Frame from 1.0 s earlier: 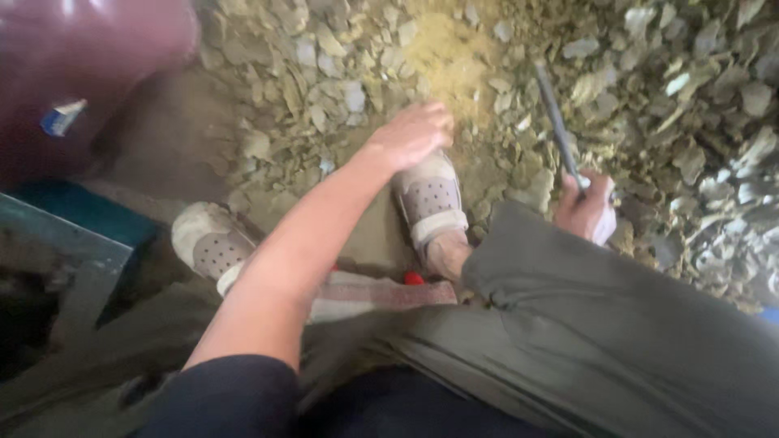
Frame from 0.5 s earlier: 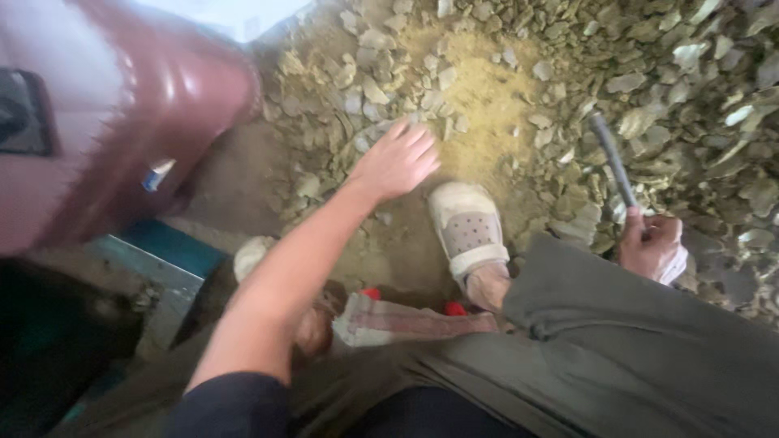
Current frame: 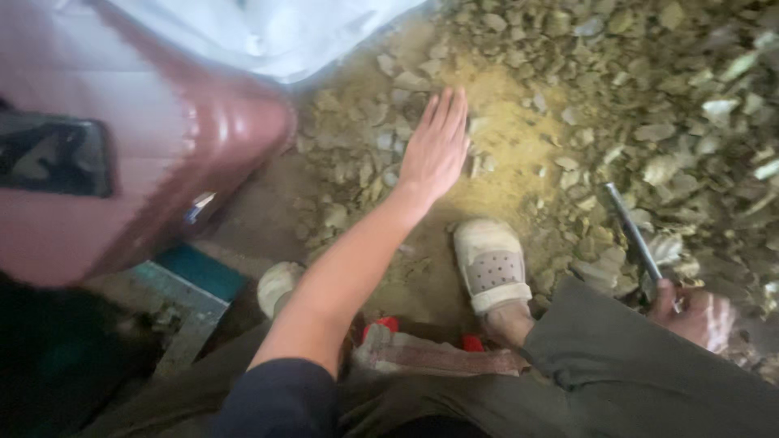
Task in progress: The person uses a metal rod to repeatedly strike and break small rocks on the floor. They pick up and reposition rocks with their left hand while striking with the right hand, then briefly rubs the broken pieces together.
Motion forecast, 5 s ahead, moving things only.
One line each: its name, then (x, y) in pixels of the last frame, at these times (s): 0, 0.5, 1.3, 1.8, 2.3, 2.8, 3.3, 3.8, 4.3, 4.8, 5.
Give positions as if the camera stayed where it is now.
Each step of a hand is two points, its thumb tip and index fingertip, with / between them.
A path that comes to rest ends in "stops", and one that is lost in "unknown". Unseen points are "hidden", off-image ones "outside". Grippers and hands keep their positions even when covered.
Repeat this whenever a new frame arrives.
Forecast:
metal rod: (638, 243) (543, 244) stops
handful of broken rock pieces: (387, 140) (400, 166) (413, 154) (430, 141) (381, 158) (352, 178) (339, 222) (356, 208) (354, 195) (364, 181) (353, 159)
left hand: (468, 139)/(459, 96) (356, 111)/(318, 83) (434, 103)/(436, 52) (467, 83)/(467, 41) (319, 180)/(313, 162) (315, 195)/(289, 163) (312, 197)/(280, 158) (291, 231)/(245, 225) (326, 191)/(283, 162) (342, 161)/(334, 142) (325, 144)/(319, 121)
right hand: (664, 279)/(678, 295) (605, 175)/(612, 179) (562, 210)/(571, 204) (572, 201)/(578, 194) (547, 192)/(561, 176) (510, 275)/(515, 244) (298, 173)/(293, 140) (406, 131)/(420, 97) (354, 156)/(350, 122) (361, 148)/(348, 137) (353, 123)/(337, 118)

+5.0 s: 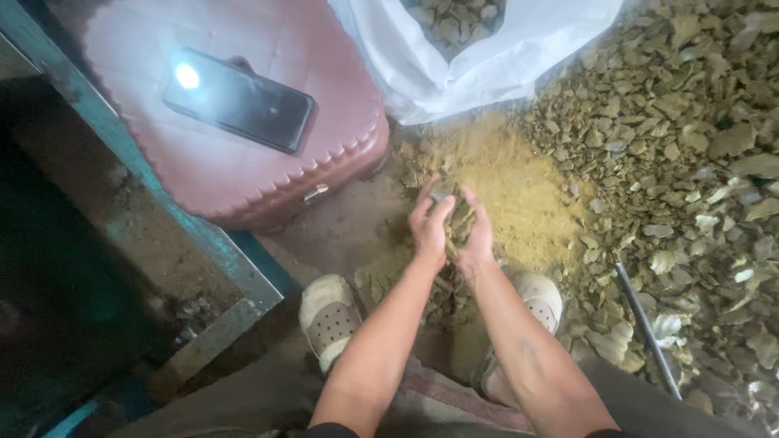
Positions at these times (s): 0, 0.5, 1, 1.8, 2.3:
handful of broken rock pieces: (455, 217) outside hidden hidden hidden
left hand: (451, 198)/(446, 179) outside (363, 194)/(369, 173) (347, 285)/(332, 263) (378, 262)/(374, 236)
right hand: (472, 189)/(455, 180) outside (432, 261)/(433, 218) (400, 305)/(372, 290) (433, 287)/(431, 256)

